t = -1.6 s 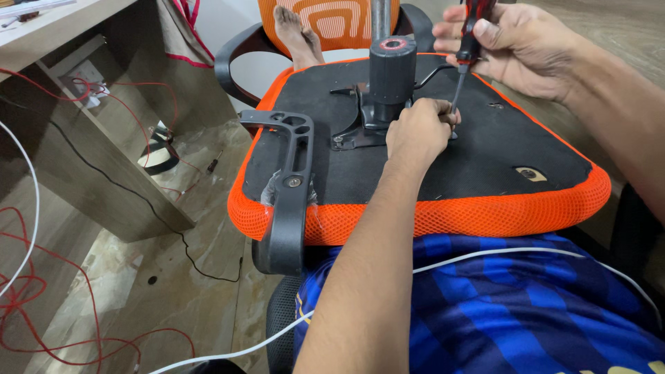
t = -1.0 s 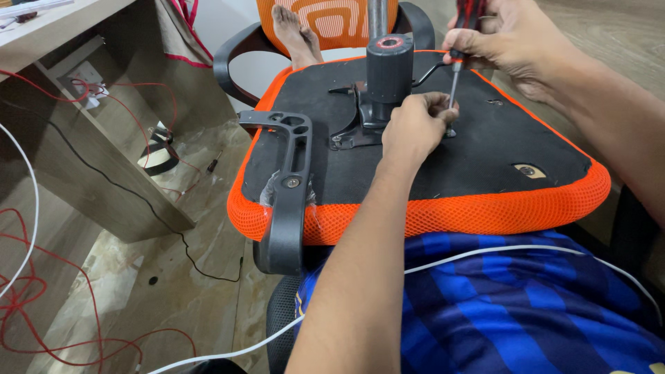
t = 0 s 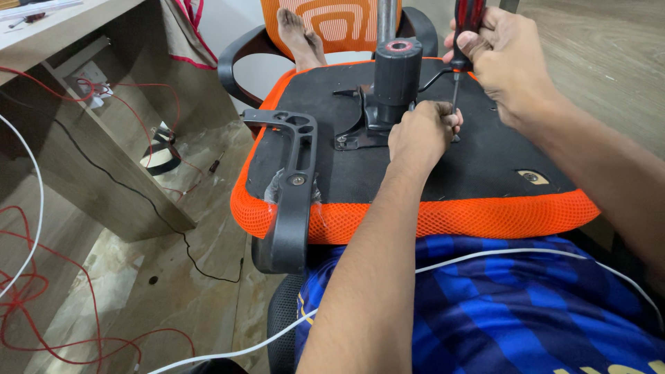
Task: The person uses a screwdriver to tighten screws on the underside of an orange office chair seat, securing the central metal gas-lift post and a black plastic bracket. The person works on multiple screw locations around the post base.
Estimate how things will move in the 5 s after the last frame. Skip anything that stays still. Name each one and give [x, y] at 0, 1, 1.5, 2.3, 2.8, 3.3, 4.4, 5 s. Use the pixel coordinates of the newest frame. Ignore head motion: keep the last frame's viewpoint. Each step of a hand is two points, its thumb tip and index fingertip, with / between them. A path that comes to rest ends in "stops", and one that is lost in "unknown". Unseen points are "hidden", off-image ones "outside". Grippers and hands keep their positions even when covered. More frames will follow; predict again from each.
red and black screwdriver: [461, 54] [464, 54] [469, 58] [342, 64] [338, 62] [336, 66] [312, 74] [311, 70]
left hand: [451, 117]/[458, 125] [449, 122]/[458, 124] [452, 130]/[458, 125] [311, 113]/[322, 105] [320, 139]/[333, 123] [311, 147]/[335, 125] [327, 129]/[336, 127] [332, 125]/[335, 123]
right hand: [460, 37]/[454, 25] [463, 42]/[452, 30] [467, 39]/[462, 37] [338, 45]/[335, 22] [327, 42]/[326, 28] [327, 51]/[325, 33] [308, 69]/[301, 55] [302, 67]/[297, 62]

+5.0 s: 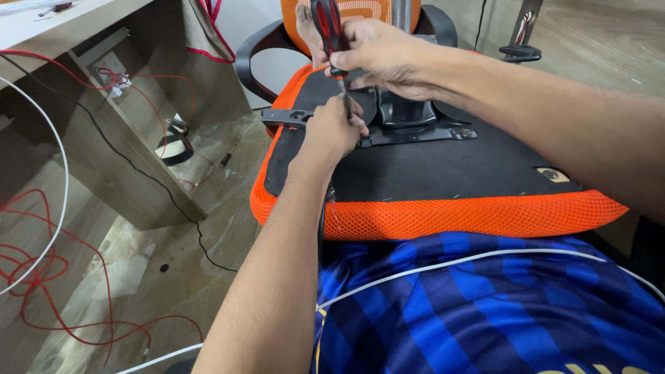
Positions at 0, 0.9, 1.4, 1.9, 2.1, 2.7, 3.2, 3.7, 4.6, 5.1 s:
red and black screwdriver: [337, 60] [352, 60] [346, 60] [345, 69] [348, 65] [345, 66] [355, 64] [353, 64] [352, 67] [346, 70]
right hand: [329, 57]/[324, 52] [339, 67]/[349, 50] [331, 75]/[335, 45] [340, 72]/[328, 48] [334, 81]/[341, 44] [333, 76]/[339, 43] [327, 73]/[341, 51] [328, 79]/[339, 53] unknown

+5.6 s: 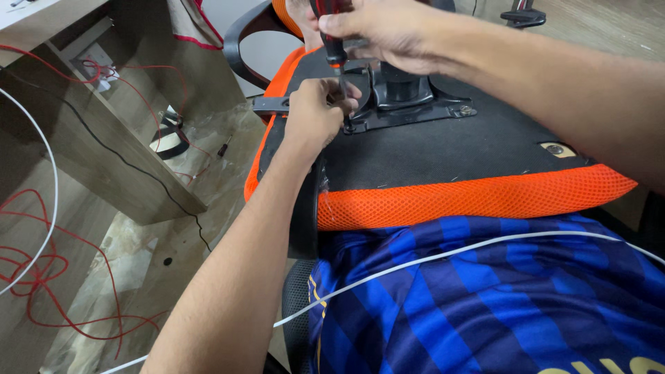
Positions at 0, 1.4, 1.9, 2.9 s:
right hand: [318, 30]/[313, 23] [327, 41]/[315, 11] [322, 42]/[315, 22] [330, 46]/[321, 25]

